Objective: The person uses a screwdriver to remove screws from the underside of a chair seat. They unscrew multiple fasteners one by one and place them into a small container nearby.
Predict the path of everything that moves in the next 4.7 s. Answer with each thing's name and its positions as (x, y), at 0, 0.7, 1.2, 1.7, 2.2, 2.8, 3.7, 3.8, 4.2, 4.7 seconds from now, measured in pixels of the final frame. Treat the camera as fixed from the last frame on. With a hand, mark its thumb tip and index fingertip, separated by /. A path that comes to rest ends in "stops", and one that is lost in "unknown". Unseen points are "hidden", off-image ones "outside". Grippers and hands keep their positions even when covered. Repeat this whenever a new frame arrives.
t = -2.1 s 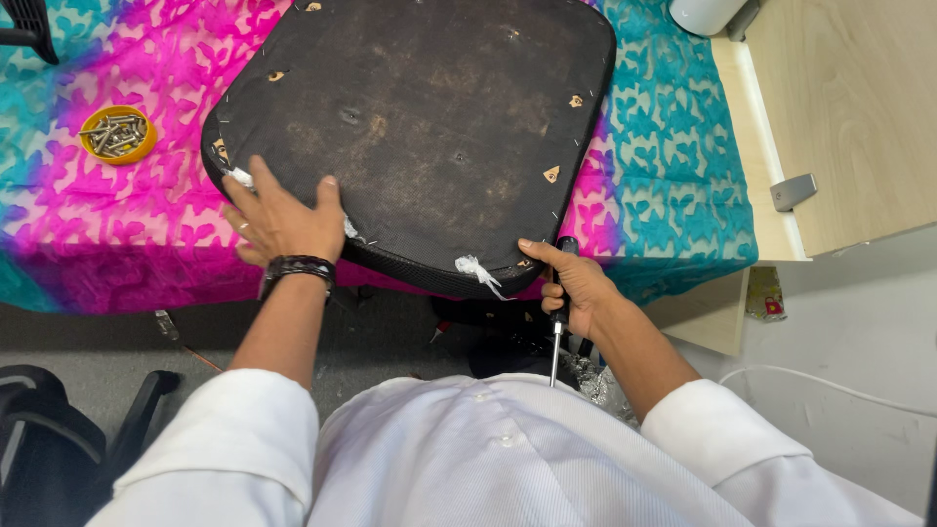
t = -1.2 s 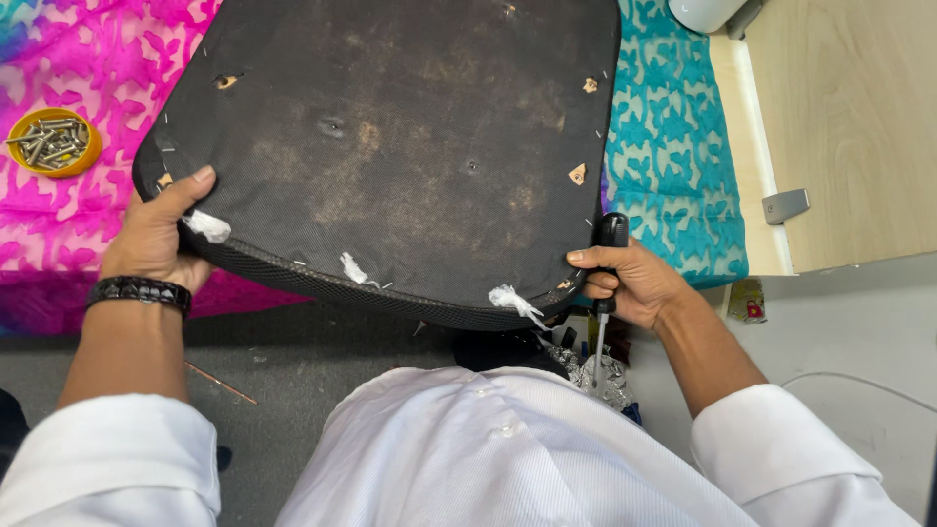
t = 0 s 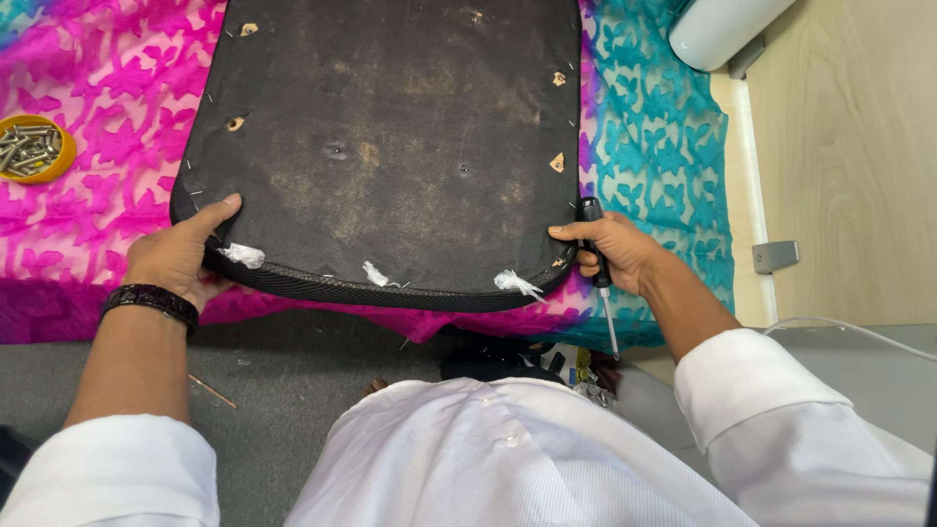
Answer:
black chair seat: (388, 135) (412, 132) (417, 123) stops
black-handled screwdriver: (602, 275) (617, 273) (631, 250) (529, 231) (524, 197) (526, 181) (478, 198) (448, 179) (368, 104) (288, 119)
left hand: (234, 203)/(212, 221) (261, 211)/(249, 235) (287, 191)/(198, 157) (431, 212)/(395, 151) (398, 183)/(337, 133) (467, 143)/(432, 89) (319, 123)/(316, 108) (286, 132)/(283, 116) (241, 146)/(243, 121) (275, 129)/(272, 147)
right hand: (553, 231)/(573, 229) (570, 224)/(592, 228) (577, 207)/(615, 182) (471, 215)/(499, 164) (476, 195)/(498, 170) (486, 177)/(505, 176) (445, 158)/(461, 131) (427, 133)/(449, 101) (412, 59)/(427, 83) (338, 80)/(371, 82)

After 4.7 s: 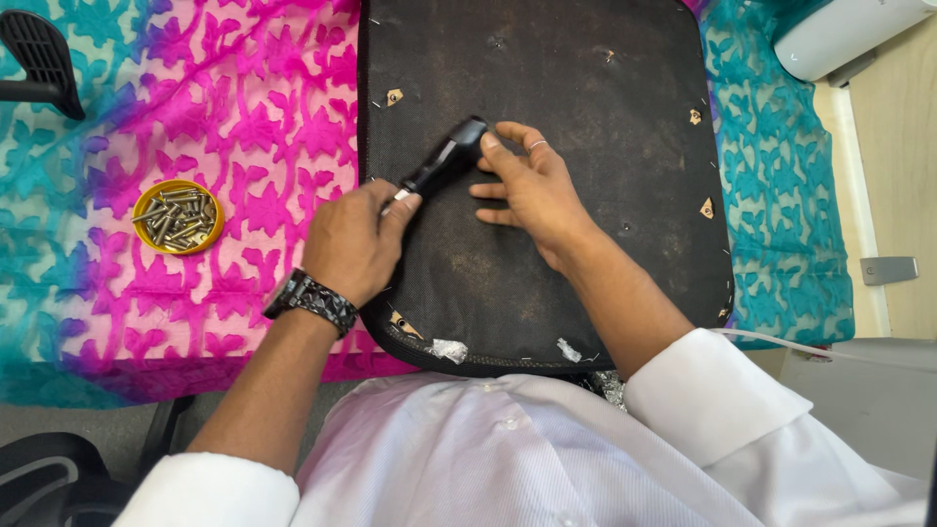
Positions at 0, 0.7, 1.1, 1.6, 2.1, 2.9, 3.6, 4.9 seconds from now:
black-handled screwdriver: (420, 181) (368, 149) (439, 175) (463, 153) (445, 138) (437, 134) (452, 158) (379, 138)
left hand: (412, 197)/(399, 209) (362, 163)/(353, 163) (411, 193)/(393, 164) (404, 111)/(413, 116) (394, 104)/(406, 113) (399, 101)/(412, 112) (449, 175)/(441, 214) (374, 137)/(360, 190)
right hand: (484, 143)/(499, 132) (465, 184)/(476, 165) (497, 139)/(499, 142) (473, 189)/(480, 163) (456, 169)/(466, 151) (444, 155)/(455, 131) (482, 120)/(498, 91) (428, 192)/(461, 127)

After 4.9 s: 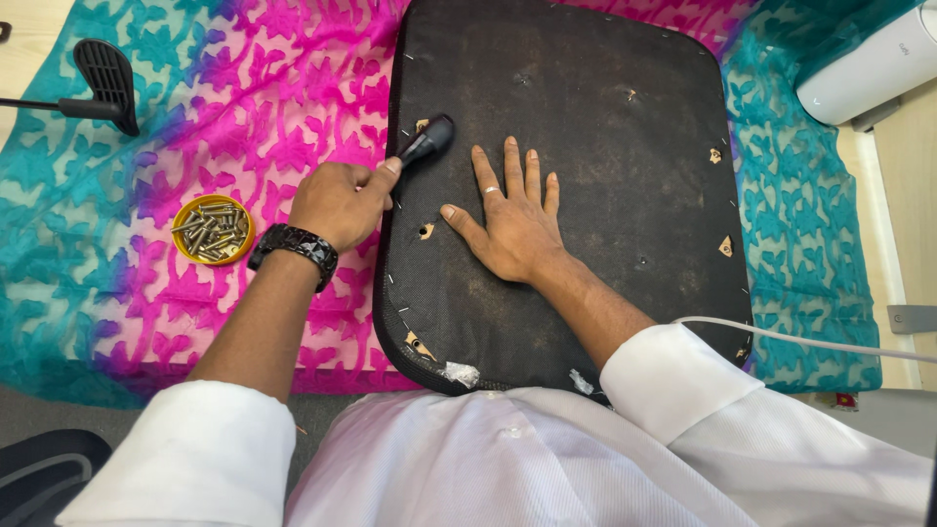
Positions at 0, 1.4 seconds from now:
black-handled screwdriver: (401, 161) (361, 165)
left hand: (396, 160)/(381, 209) (363, 218)/(345, 196)

